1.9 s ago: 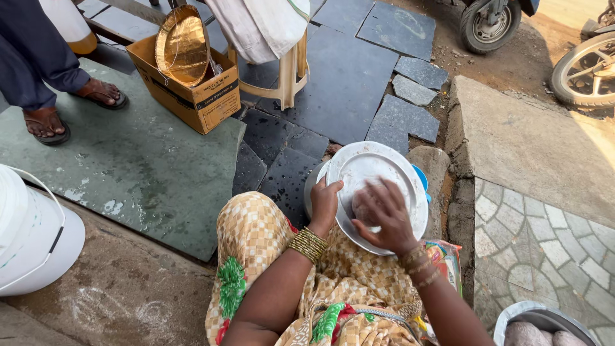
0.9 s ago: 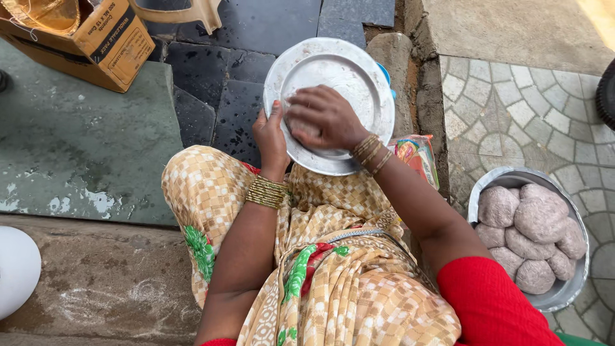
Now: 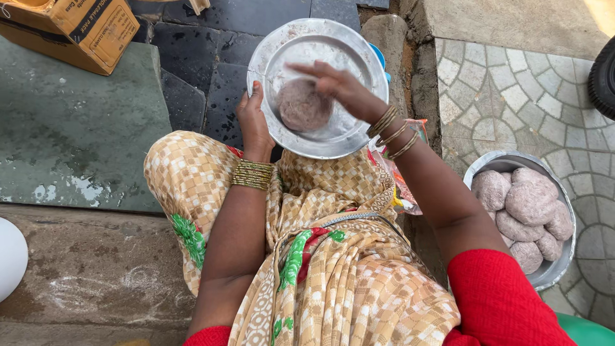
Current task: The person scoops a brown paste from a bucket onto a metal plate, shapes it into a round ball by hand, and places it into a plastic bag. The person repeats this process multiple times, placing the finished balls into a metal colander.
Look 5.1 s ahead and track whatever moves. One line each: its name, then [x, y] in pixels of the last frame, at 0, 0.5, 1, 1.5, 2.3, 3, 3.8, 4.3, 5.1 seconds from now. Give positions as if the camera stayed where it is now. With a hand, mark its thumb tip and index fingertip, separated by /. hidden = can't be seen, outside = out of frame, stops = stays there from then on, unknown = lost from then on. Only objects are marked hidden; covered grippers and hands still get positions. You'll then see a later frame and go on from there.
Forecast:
round metal plate: [318, 87] [287, 64] [226, 57] [221, 57] [304, 86] [301, 87] [290, 100] [290, 97] [288, 83]
brown paste ball: [305, 104] [273, 85] [228, 80] [223, 78] [283, 107] [297, 91] [292, 111] [293, 106] [293, 92]
left hand: [254, 82]/[265, 77] [225, 90]/[233, 81] [187, 103]/[188, 97] [186, 101]/[189, 99] [246, 94]/[252, 85] [243, 97]/[249, 91] [250, 117]/[246, 122] [249, 120]/[238, 120] [244, 112]/[230, 108]
right hand: [314, 94]/[294, 63] [298, 106]/[303, 75] [270, 67]/[274, 79] [328, 36]/[332, 35] [270, 101]/[267, 80] [356, 38]/[345, 46] [342, 106]/[341, 108] [337, 101]/[338, 105] [356, 71]/[360, 76]

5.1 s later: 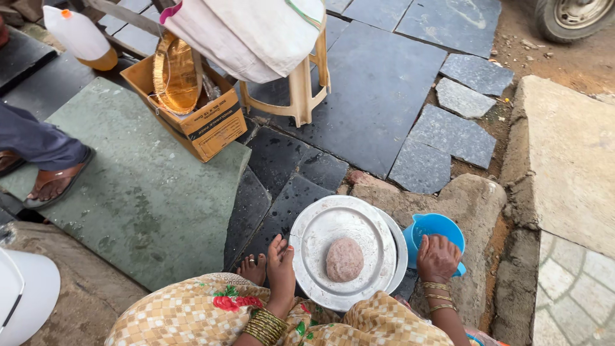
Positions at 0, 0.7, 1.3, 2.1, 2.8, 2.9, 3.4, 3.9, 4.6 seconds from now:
clear plastic sheet: hidden hidden hidden hidden hidden hidden [457, 345] outside outside
left hand: [291, 247]/[282, 235] [302, 238]/[292, 222] [277, 211]/[273, 193] [287, 235]/[290, 220] [275, 232]/[280, 218] [279, 231]/[283, 216] [293, 228]/[298, 217] outside/[435, 335] outside
right hand: [426, 236]/[431, 240] [431, 276]/[438, 253] outside outside [410, 341]/[417, 340] [411, 340]/[419, 339] [434, 338]/[444, 334] outside outside

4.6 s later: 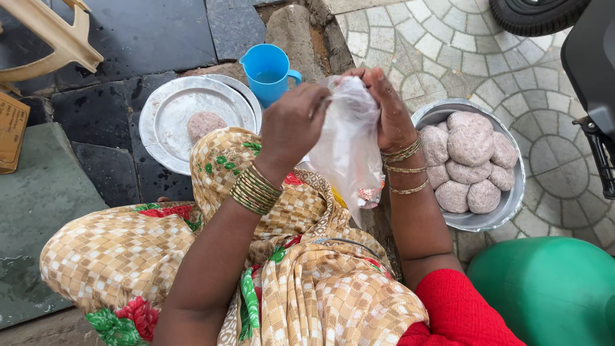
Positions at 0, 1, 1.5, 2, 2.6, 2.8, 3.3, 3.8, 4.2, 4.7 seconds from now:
round metal plate: [197, 123] [197, 123] [197, 123] [197, 123] [201, 125] [200, 129] [204, 117] [62, 110] [227, 90] [194, 175]
brown paste ball: [206, 128] [206, 128] [206, 128] [206, 128] [208, 127] [209, 127] [211, 126] [178, 130] [136, 134] [128, 101]
clear plastic sheet: [346, 139] [137, 104] [91, 125] [35, 151] [181, 120] [188, 121] [200, 121] [115, 127] [130, 134] [120, 97]
left hand: [328, 95]/[321, 85] [74, 93]/[82, 57] outside [32, 135]/[41, 111] [209, 83]/[177, 69] [219, 93]/[185, 80] [152, 97]/[140, 91] [132, 134]/[140, 109] [95, 149]/[106, 105] [76, 116]/[104, 52]
right hand: [369, 76]/[347, 77] [215, 54]/outside [21, 26]/[54, 6] [55, 163]/[26, 151] [247, 101]/[247, 94] [251, 105]/[252, 103] [236, 95]/[231, 88] [120, 109]/[109, 93] [268, 67]/[272, 62] [211, 56]/[210, 73]

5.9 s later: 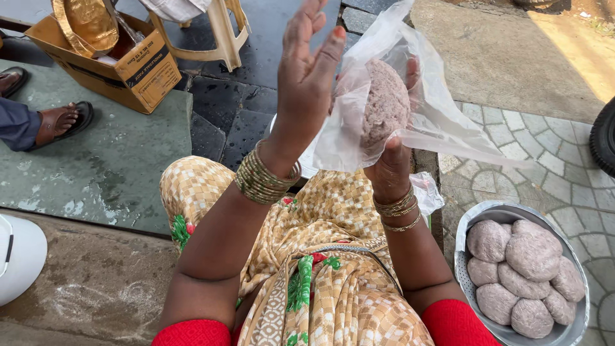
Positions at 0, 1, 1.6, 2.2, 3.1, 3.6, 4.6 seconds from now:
brown paste ball: [375, 101] [350, 102] [258, 84] [242, 95] [289, 134] [295, 113] [365, 109]
clear plastic sheet: [389, 101] [369, 102] [276, 71] [251, 85] [295, 119] [301, 86] [371, 101]
left hand: [341, 41]/[328, 7] [341, 150]/[330, 90] [255, 103]/[236, 69] [256, 99]/[226, 77] [255, 131]/[284, 99] [257, 121]/[275, 67] [355, 134]/[340, 40]
right hand: [386, 142]/[410, 77] [390, 140]/[384, 85] [348, 48]/outside [274, 129]/[274, 120] [319, 111]/[295, 32] [371, 61]/[387, 7] [389, 134]/[380, 117]

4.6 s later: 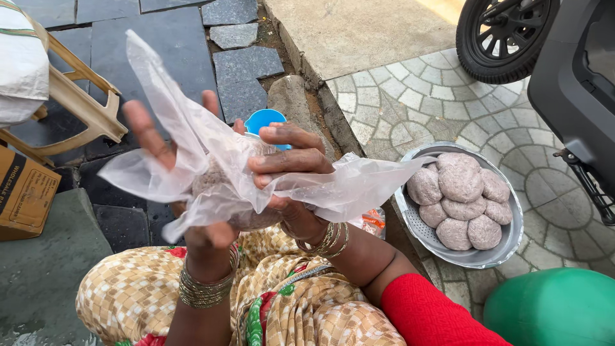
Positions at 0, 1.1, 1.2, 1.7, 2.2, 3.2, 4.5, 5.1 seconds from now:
brown paste ball: hidden [216, 227] [218, 227] [222, 217] [193, 216] [143, 237] outside [315, 115]
clear plastic sheet: hidden [222, 211] [217, 214] [221, 201] [190, 214] [141, 236] outside [315, 115]
left hand: [230, 228]/[169, 128] [240, 189]/[228, 173] [245, 190]/[228, 171] [268, 198]/[245, 173] [210, 187]/[226, 164] [149, 217]/[208, 148] [190, 226]/[217, 130] [223, 123]/[255, 100]
right hand: [273, 198]/[258, 179] [257, 185]/[258, 168] [264, 180]/[265, 166] [255, 187]/[250, 170] [247, 258]/[221, 212] [253, 274]/[235, 209] [274, 252]/[245, 183] [266, 182]/[276, 120]

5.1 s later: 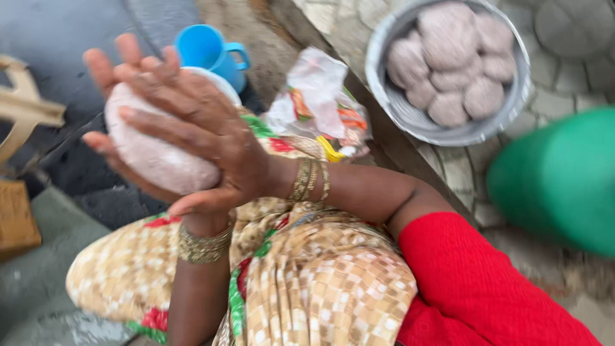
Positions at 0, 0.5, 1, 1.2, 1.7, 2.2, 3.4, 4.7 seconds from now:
round metal plate: [209, 88] [209, 88] [209, 88] [209, 88] [169, 130] [54, 77] [122, 82] outside
brown paste ball: [159, 139] [382, 63] [414, 61] [406, 55] [381, 45] [381, 45] [381, 45] hidden
clear plastic sheet: [159, 139] [382, 63] [414, 61] [406, 55] [381, 45] [381, 45] [381, 45] hidden
left hand: [78, 137]/[111, 66] [268, 59]/[276, 50] [271, 68]/[289, 57] [268, 81]/[282, 68] [222, 109]/[213, 87] [111, 96]/[100, 92] [131, 126]/[137, 122] [129, 65]/[101, 42]
right hand: [181, 208]/[145, 110] [401, 72]/[389, 65] [392, 65]/[401, 48] [389, 67]/[393, 54] [230, 107]/[226, 93] [141, 4]/outside [157, 143]/[137, 126] [186, 79]/[182, 67]

